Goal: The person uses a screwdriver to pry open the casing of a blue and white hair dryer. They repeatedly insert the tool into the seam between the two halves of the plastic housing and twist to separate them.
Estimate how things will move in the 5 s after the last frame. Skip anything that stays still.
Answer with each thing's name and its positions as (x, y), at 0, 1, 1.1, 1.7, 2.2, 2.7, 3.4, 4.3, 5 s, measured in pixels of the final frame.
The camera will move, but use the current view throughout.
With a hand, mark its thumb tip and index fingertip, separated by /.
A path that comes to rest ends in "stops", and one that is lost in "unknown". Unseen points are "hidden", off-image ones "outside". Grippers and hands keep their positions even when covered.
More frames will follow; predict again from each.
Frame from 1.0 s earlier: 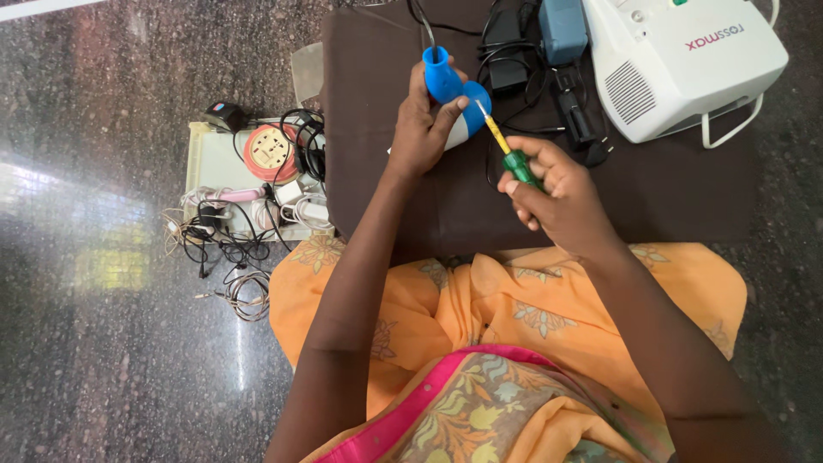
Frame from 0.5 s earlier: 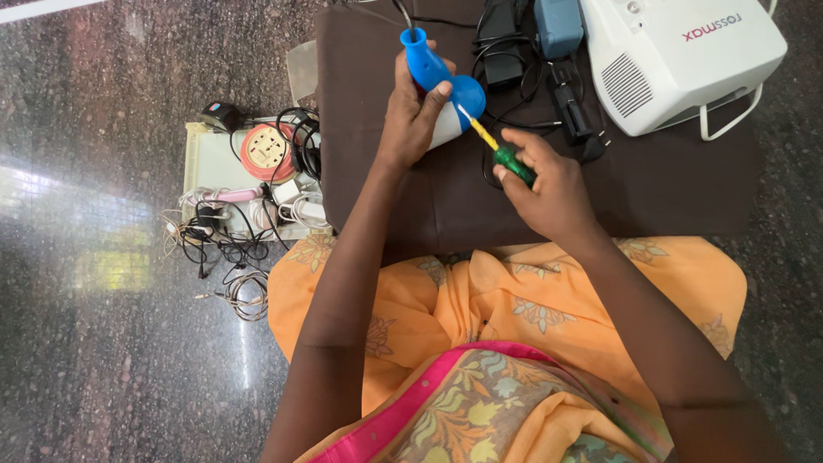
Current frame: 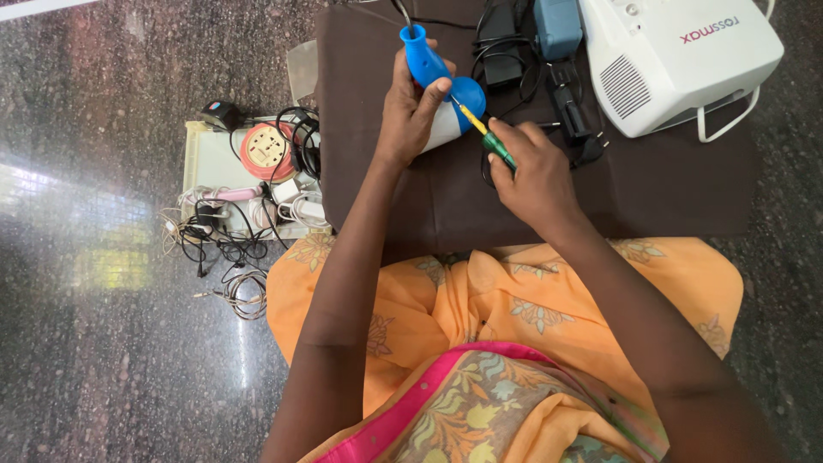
right hand: (490, 152)/(488, 116) (499, 132)/(504, 114) (494, 139)/(484, 140) (506, 136)/(504, 112) (488, 152)/(494, 113) (482, 152)/(493, 116) (487, 161)/(498, 126) stops

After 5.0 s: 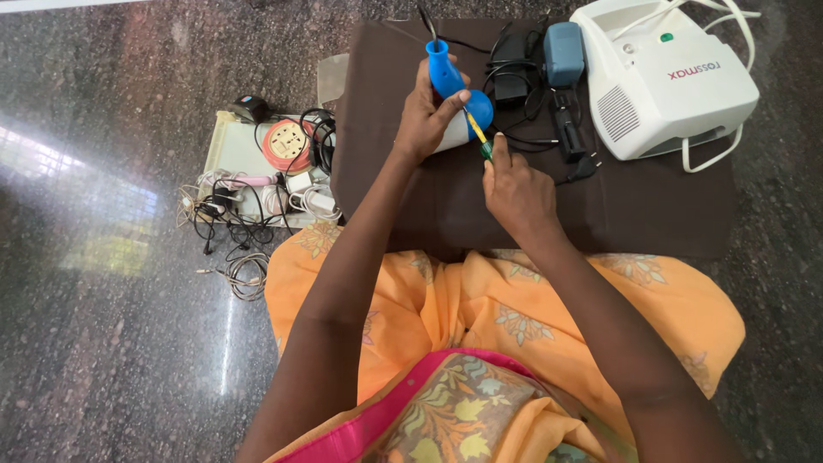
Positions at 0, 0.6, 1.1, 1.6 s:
green and yellow screwdriver: (486, 147) (490, 145) (490, 129) (484, 135)
right hand: (483, 160)/(497, 129) (487, 158)/(497, 127) (498, 154)/(500, 124) (483, 159)/(491, 123)

